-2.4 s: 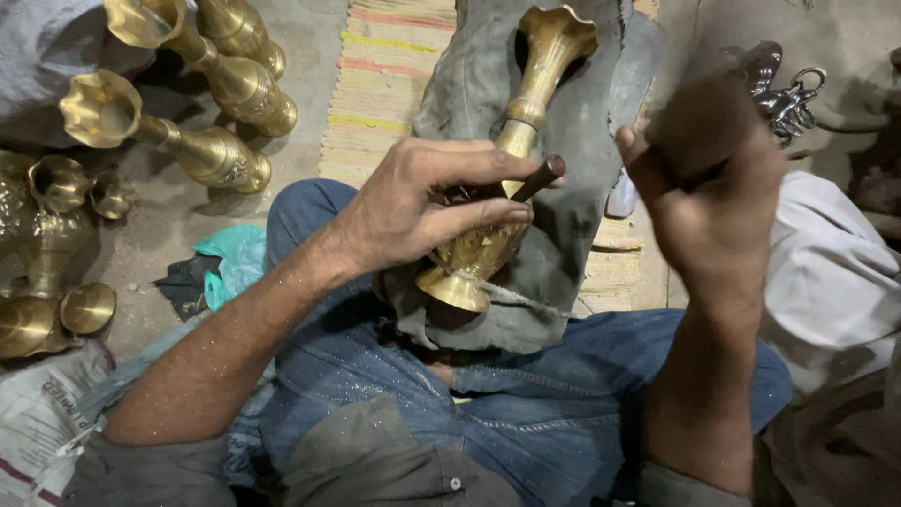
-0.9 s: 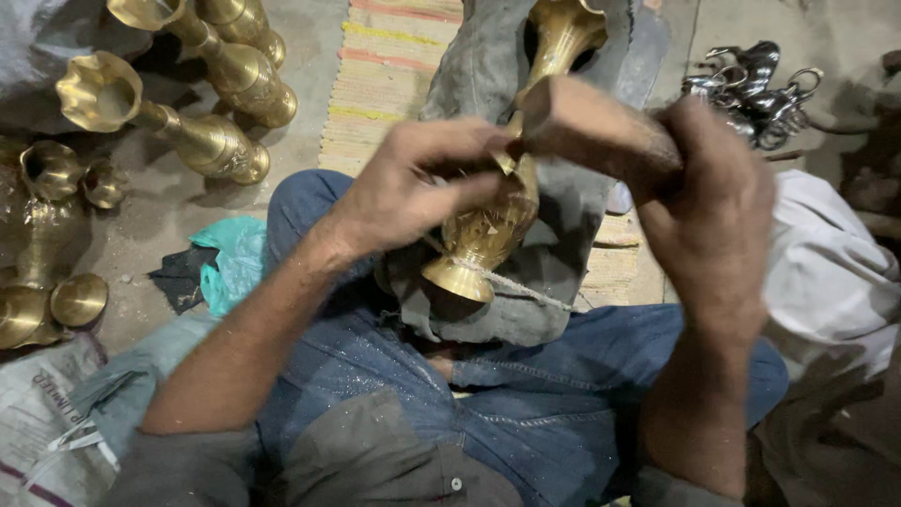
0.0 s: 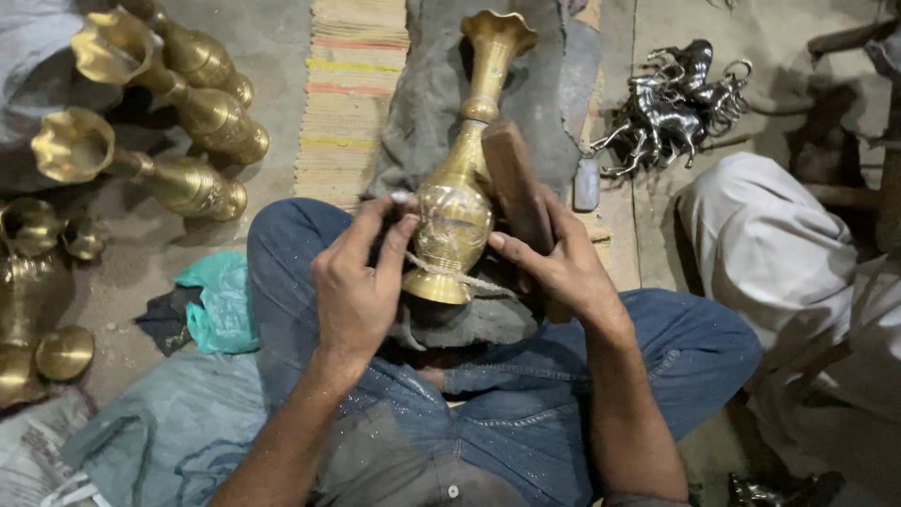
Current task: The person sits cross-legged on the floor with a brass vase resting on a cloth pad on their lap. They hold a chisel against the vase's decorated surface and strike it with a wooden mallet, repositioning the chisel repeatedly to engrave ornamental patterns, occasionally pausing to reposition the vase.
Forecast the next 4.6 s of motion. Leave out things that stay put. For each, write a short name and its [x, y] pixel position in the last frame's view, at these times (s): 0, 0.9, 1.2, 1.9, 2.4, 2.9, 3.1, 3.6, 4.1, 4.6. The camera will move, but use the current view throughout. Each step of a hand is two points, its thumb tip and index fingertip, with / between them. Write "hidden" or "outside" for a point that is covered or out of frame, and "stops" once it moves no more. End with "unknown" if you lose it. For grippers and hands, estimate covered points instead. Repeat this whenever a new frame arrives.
engraved brass vase: [467, 162] [471, 174] [480, 173] [489, 165] stops
dark metal chisel: [401, 206] [359, 193] [374, 195] [476, 205] [475, 206] [484, 216] [481, 214] [483, 212] [490, 197] [491, 193]
wooden block mallet: [524, 204] [518, 190] [515, 191] [531, 169] [552, 162] [576, 173] [598, 173] [596, 182] [588, 140] [631, 119]
left hand: [407, 222]/[398, 203] [381, 208]/[376, 193] [394, 205]/[387, 187] [487, 232]/[481, 190] [484, 227]/[468, 194] [492, 230]/[479, 195] [492, 227]/[475, 201] [496, 227]/[478, 193] [498, 227]/[488, 181] [496, 224]/[489, 179]
right hand: [494, 243]/[510, 193] [496, 241]/[505, 195] [496, 243]/[506, 193] [516, 229]/[542, 180] [566, 173]/[582, 120] [607, 177]/[626, 152] [638, 165]/[652, 151] [621, 182]/[638, 155] [614, 183]/[634, 162] [597, 168]/[633, 151]

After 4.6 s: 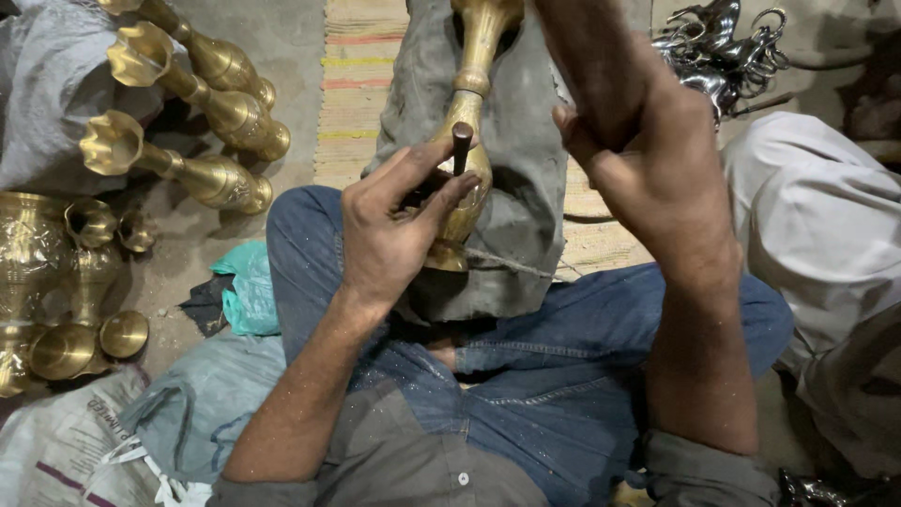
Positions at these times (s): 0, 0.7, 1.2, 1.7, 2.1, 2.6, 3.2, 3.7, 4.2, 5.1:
dark metal chisel: [460, 154] [448, 157] [450, 156] [454, 170] [453, 171] [454, 158] [458, 175] [460, 164] stops
wooden block mallet: [598, 63] [566, 64] [567, 79] [552, 127] [542, 131] [549, 77] [552, 130] [548, 116] [543, 82] [541, 76]
left hand: [470, 185]/[457, 139] [465, 187]/[449, 140] [464, 185]/[450, 143] [467, 184]/[450, 148] [465, 189]/[449, 150] [467, 191]/[454, 151] [470, 192]/[462, 154] stops
right hand: [570, 120]/[603, 97] [563, 116]/[597, 91] [571, 119]/[603, 100] [581, 117]/[600, 95] [574, 132]/[597, 103] [569, 121]/[601, 94] [574, 126]/[590, 100] [584, 121]/[599, 104] [565, 124]/[589, 104] [552, 126]/[575, 105]

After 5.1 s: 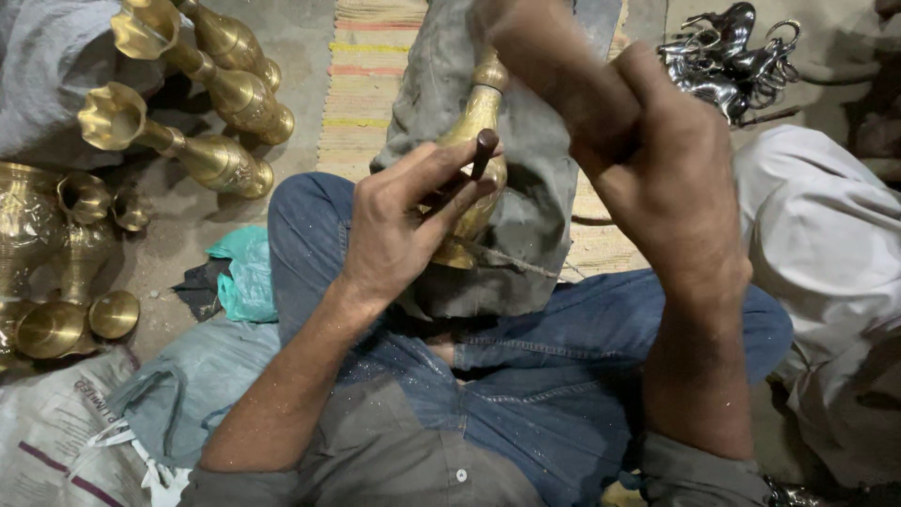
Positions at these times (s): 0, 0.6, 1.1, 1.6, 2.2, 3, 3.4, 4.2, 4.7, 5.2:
dark metal chisel: [481, 158] [480, 162] [481, 161] [478, 174] [479, 164] [483, 166] [483, 166] [485, 161] [460, 138] [482, 160]
wooden block mallet: [570, 73] [562, 87] [558, 73] [552, 131] [634, 69] [621, 68] [549, 114] [553, 107] [570, 97] [558, 112]
left hand: [484, 193]/[482, 149] [480, 197]/[479, 151] [481, 198]/[476, 156] [484, 199]/[478, 160] [478, 201]/[478, 149] [479, 202]/[482, 147] [476, 204]/[482, 159] [482, 202]/[495, 164] [454, 174]/[463, 128] [480, 197]/[491, 160]
right hand: [577, 125]/[603, 105] [583, 128]/[597, 104] [573, 125]/[601, 99] [584, 129]/[597, 106] [581, 104]/[597, 94] [562, 124]/[596, 100] [582, 124]/[595, 102] [565, 128]/[587, 92] [587, 121]/[607, 101] [581, 135]/[591, 96]

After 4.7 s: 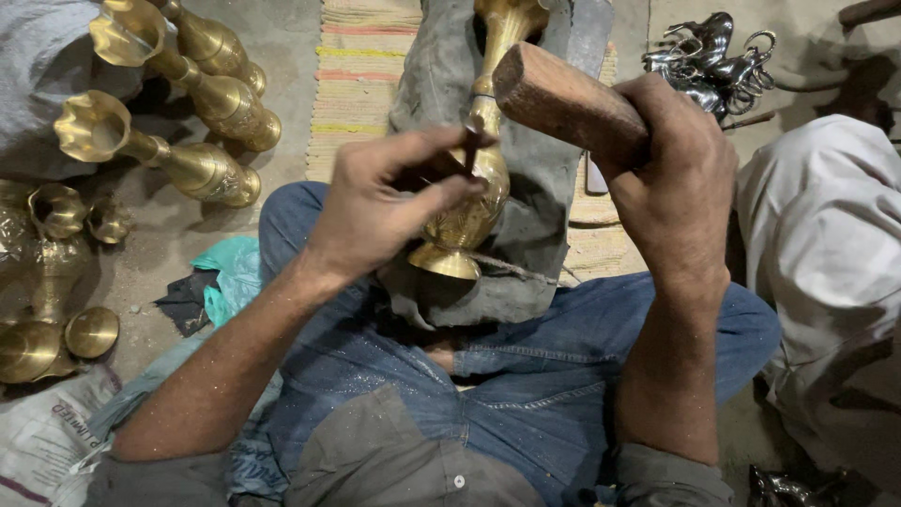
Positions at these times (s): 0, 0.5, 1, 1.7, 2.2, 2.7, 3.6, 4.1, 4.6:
dark metal chisel: [470, 149] [492, 171] [499, 176] [501, 169] [499, 166] [495, 173] [491, 173] [496, 159] [492, 153]
wooden block mallet: [577, 108] [566, 123] [588, 112] [601, 99] [579, 106] [563, 129] [566, 129] [607, 94] [614, 98]
left hand: [464, 186]/[473, 139] [490, 208]/[500, 171] [486, 212]/[496, 172] [491, 206]/[502, 164] [487, 206]/[499, 164] [487, 202]/[504, 157] [487, 201]/[502, 159] [487, 195]/[501, 150] [481, 187]/[496, 143]
right hand: [594, 132]/[614, 113] [589, 145]/[599, 108] [596, 153]/[605, 118] [595, 143]/[608, 130] [593, 142]/[630, 131] [602, 152]/[617, 132] [595, 146]/[609, 129] [596, 139]/[611, 112] [622, 134]/[655, 108]

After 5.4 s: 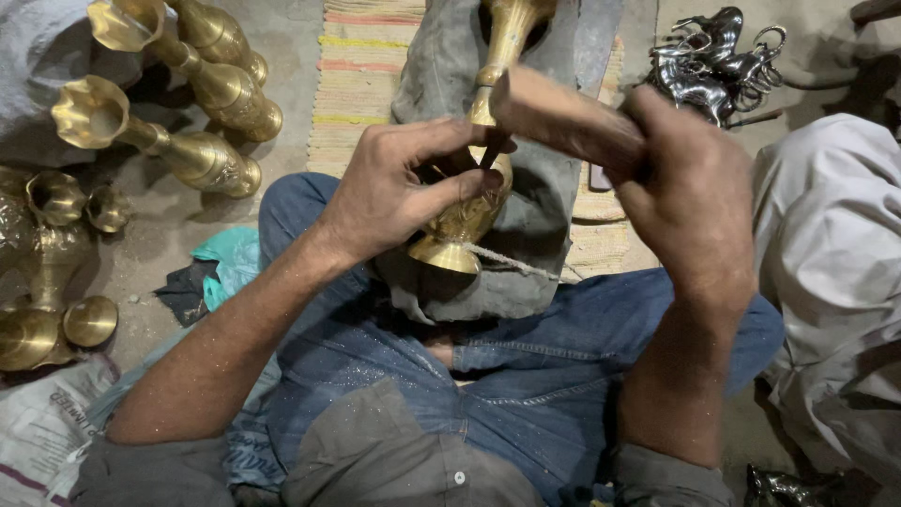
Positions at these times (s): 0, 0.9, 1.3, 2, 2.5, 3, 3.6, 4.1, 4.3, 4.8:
engraved brass vase: [484, 124] [484, 124] [484, 124] [484, 124] [484, 124] [484, 124] [472, 139] [515, 144] stops
dark metal chisel: [491, 152] [489, 157] [494, 147] [333, 73] [372, 78] [369, 78] [342, 78] [449, 122] [475, 181] [495, 177]
wooden block mallet: [580, 124] [578, 121] [585, 113] [577, 74] [578, 73] [574, 65] [547, 116] [549, 124] [540, 77] [571, 122]
left hand: [485, 184]/[495, 138] [486, 185]/[502, 137] [481, 182]/[502, 140] [348, 78]/[340, 62] [386, 83]/[383, 70] [387, 74]/[383, 58] [360, 87]/[351, 67] [473, 168]/[464, 123] [491, 214]/[485, 167] [493, 210]/[490, 165]
right hand: [614, 157]/[626, 129] [621, 131]/[631, 123] [602, 133]/[627, 119] [543, 124]/[564, 105] [543, 121]/[563, 113] [541, 117]/[559, 105] [515, 173]/[538, 134] [530, 182]/[559, 142] [571, 140]/[596, 82] [597, 133]/[622, 107]

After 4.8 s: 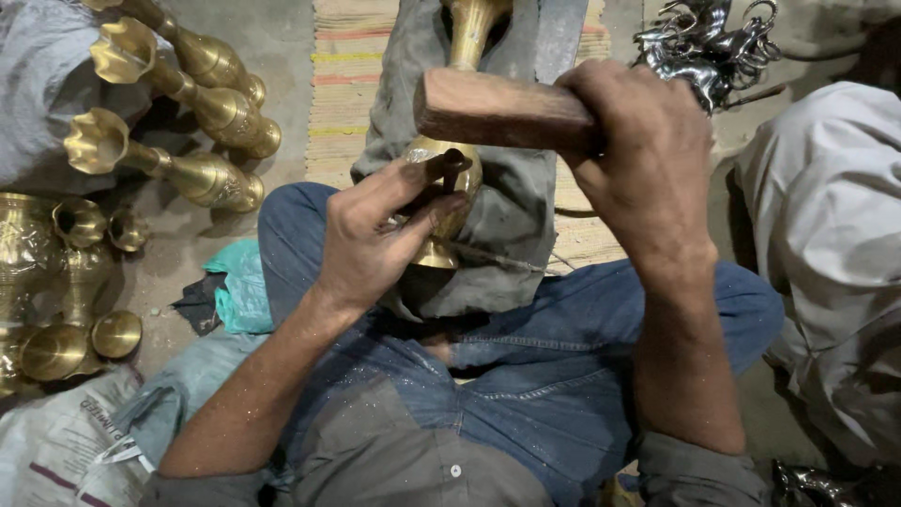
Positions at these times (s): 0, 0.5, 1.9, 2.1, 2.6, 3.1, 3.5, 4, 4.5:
wooden block mallet: [524, 113] [533, 144] [568, 79] [556, 93] [535, 104] [516, 121] [517, 138] [540, 94] [554, 101]
right hand: [551, 122]/[569, 94] [561, 144]/[576, 112] [542, 133]/[557, 102] [557, 135]/[565, 114] [534, 133]/[569, 113] [540, 141]/[565, 127] [547, 145]/[567, 126] [544, 142]/[565, 113] [549, 140]/[564, 128]

